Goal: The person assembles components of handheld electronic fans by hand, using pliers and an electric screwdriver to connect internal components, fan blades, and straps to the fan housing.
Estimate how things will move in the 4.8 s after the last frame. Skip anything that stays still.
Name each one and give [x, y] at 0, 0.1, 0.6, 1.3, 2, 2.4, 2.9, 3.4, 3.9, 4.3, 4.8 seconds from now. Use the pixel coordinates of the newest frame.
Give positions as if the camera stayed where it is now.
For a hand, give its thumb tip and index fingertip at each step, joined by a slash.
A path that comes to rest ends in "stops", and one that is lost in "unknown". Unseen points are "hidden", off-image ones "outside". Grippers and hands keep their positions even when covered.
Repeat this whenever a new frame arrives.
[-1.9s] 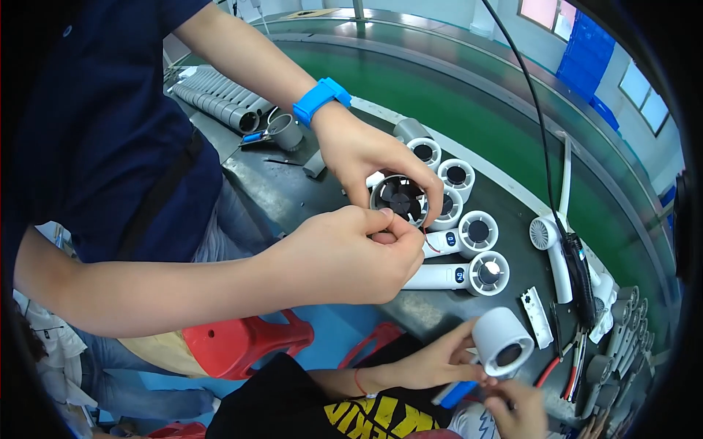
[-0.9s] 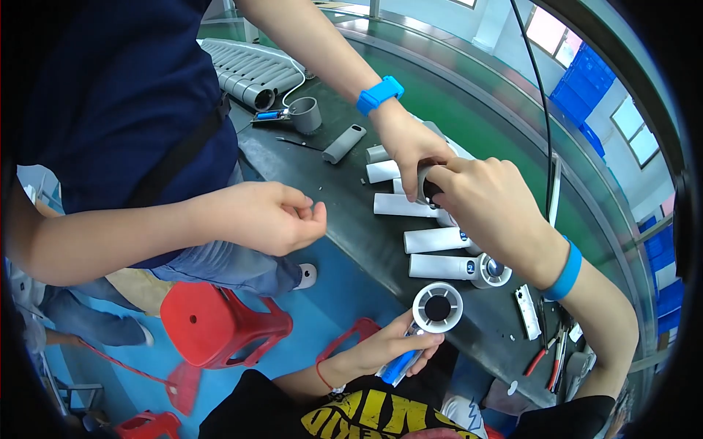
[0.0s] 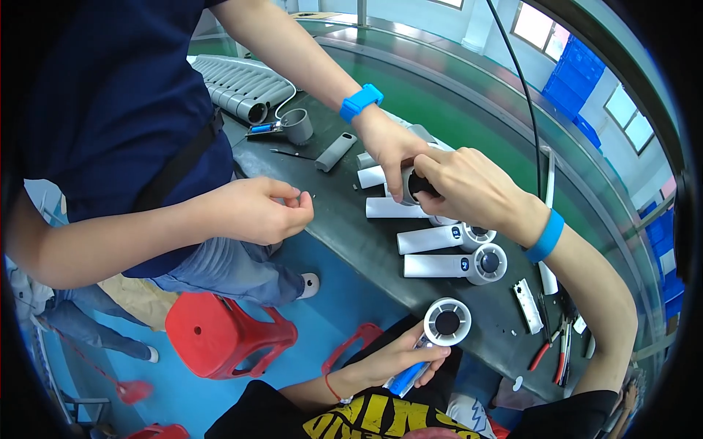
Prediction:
white handheld fan with open handle and exposed blue battery: [435, 338] [435, 337] [434, 340] [485, 309] [494, 300] stops
grey cylindrical fan motor housing with black blades: [416, 185] [413, 182] [396, 181] [382, 173] [407, 185] [414, 182] [403, 192] [403, 197] [401, 204] [402, 211] [413, 287]
left hand: [446, 350]/[452, 333] [445, 349]/[451, 332] [443, 353]/[449, 333] [479, 326]/[462, 311] [418, 212]/[401, 178] [418, 209]/[406, 186] [418, 217]/[407, 185] unknown
right hand: [431, 195]/[441, 183] [429, 190]/[436, 178] [406, 194]/[417, 183] [386, 183]/[392, 171] [425, 193]/[426, 181] [433, 192]/[428, 178] [429, 201]/[426, 182] [426, 205]/[428, 193] [426, 209]/[429, 199] [431, 224]/[431, 206] [439, 304]/[437, 280]

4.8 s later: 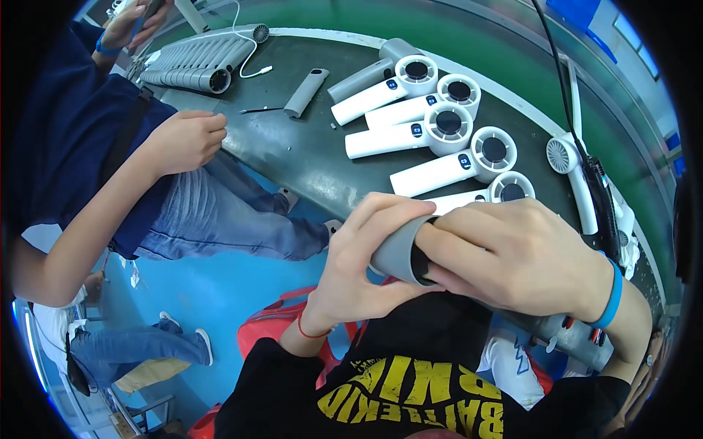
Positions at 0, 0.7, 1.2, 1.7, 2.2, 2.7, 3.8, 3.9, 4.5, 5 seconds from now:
grey cylindrical fan motor housing with black blades: [405, 251] [408, 253] [370, 227] [272, 120] [249, 127] hidden hidden hidden hidden hidden
assembled white handheld fan with rear grille: [618, 214] [618, 214] [618, 214] [618, 214] [618, 214] [618, 214] [653, 318] [644, 320] stops
left hand: [433, 275]/[429, 205] [436, 282]/[431, 215] [407, 266]/[376, 189] [282, 126]/[260, 114] [255, 131]/[234, 124] [471, 287]/[488, 260] [477, 276]/[490, 241] [478, 273]/[490, 238] [476, 267]/[486, 239] [485, 268]/[493, 245]
right hand: [446, 268]/[438, 238] [449, 277]/[444, 251] [421, 255]/[420, 242] outside unknown

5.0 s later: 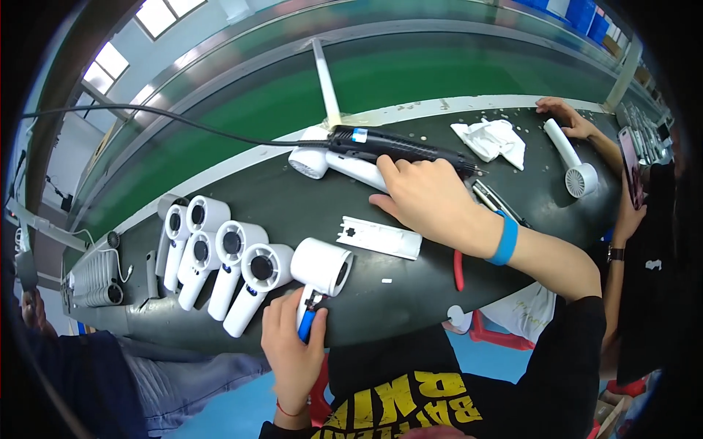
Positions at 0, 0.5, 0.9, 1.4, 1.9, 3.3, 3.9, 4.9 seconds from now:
white handheld fan with open handle and exposed blue battery: [315, 286] [307, 288] [313, 306] [321, 309] [316, 296] [305, 270] [314, 288] [326, 292]
assembled white handheld fan with rear grille: [341, 164] [393, 95] [553, 145] [549, 152] stops
left hand: [319, 311]/[304, 293] [313, 313]/[298, 294] [320, 328]/[319, 302] [332, 330]/[332, 304] [325, 322]/[325, 292] [320, 324]/[314, 302] [327, 335]/[323, 321] [337, 315]/[337, 286]
right hand: [382, 199]/[394, 176] [494, 124]/[464, 146] [568, 176]/[571, 178] [560, 199]/[572, 187] [565, 207]/[565, 203] [561, 217]/[567, 207] [563, 218]/[570, 205] [567, 218]/[564, 210]

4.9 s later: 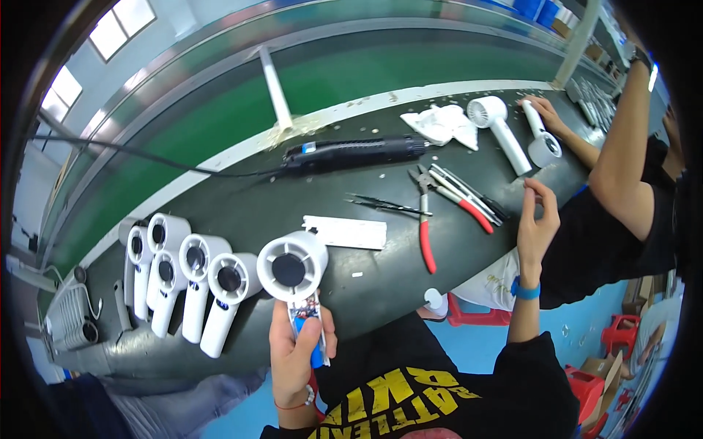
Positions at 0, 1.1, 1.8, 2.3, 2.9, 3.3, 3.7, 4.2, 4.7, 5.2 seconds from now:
white handheld fan with open handle and exposed blue battery: [301, 295] [327, 287] [327, 315] [331, 315] [338, 313] [342, 317] [318, 340] [304, 355] [308, 357] [320, 352]
left hand: [316, 318]/[311, 289] [344, 320]/[322, 287] [328, 327]/[327, 304] [313, 318]/[326, 309] [322, 317]/[333, 317] [324, 328]/[327, 317] [307, 351]/[310, 337] [299, 366]/[299, 349] [303, 371]/[303, 353] [313, 372]/[312, 350]
right hand: [533, 190]/[528, 183] [339, 309]/[338, 295] [343, 331]/[338, 317] [337, 319]/[350, 300] [342, 310]/[355, 299] [347, 319]/[355, 304] [325, 339]/[330, 329] [309, 357]/[315, 347] [313, 357]/[317, 348] [330, 349]/[328, 339]

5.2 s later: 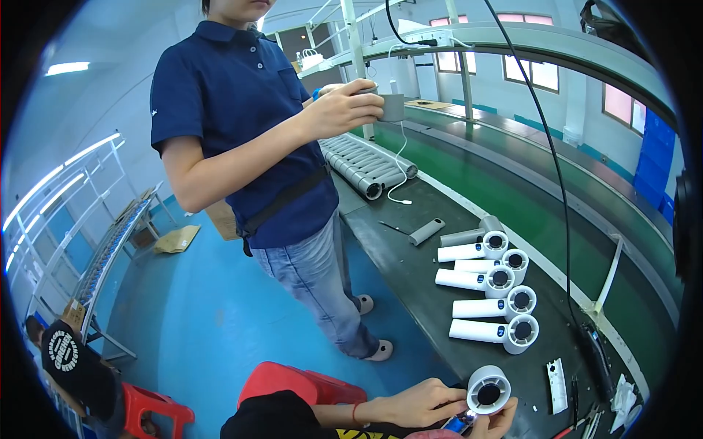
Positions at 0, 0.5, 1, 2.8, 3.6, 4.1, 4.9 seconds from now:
white handheld fan with open handle and exposed blue battery: [478, 406] [480, 409] [473, 414] [505, 390] [498, 391] [496, 392] [490, 395]
left hand: [464, 407]/[474, 400] [467, 409]/[474, 405] [459, 411]/[467, 407] [492, 388]/[500, 385] [490, 390]/[489, 393] [487, 391]/[484, 397] [480, 398]/[486, 396]
right hand: [479, 412]/[490, 408] [483, 415]/[491, 409] [475, 416]/[485, 408] outside [487, 410]/[495, 398] [482, 410]/[490, 401] [480, 412]/[487, 403]

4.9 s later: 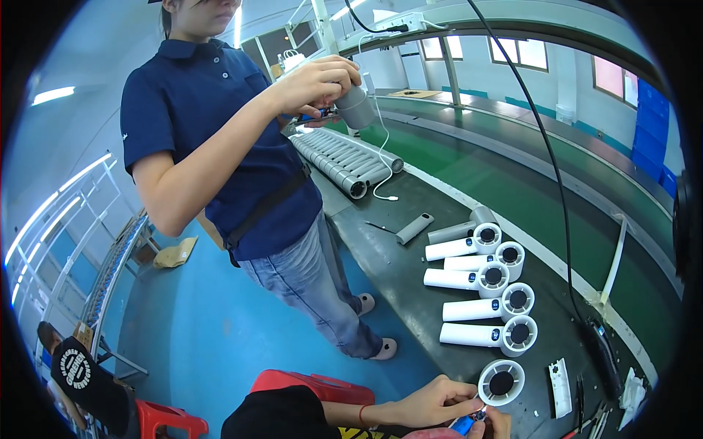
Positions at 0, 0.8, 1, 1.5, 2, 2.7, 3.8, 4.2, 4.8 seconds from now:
white handheld fan with open handle and exposed blue battery: [488, 402] [483, 407] [471, 392] [438, 372] [519, 423] [498, 406] [480, 387] [494, 350] [519, 365]
left hand: [476, 406]/[484, 402] [472, 415]/[479, 409] [460, 395]/[466, 389] [436, 374]/[442, 371] [496, 343]/[504, 293] [503, 328]/[508, 271] [477, 408]/[488, 406] [499, 352]/[497, 378] [515, 360]/[522, 383]
right hand: [477, 420]/[485, 410] [472, 424]/[480, 413] [462, 421]/[473, 402] [434, 417]/[436, 398] outside [461, 432]/[460, 432] [453, 415]/[453, 412] [483, 435]/[495, 418] [544, 402]/[568, 390]

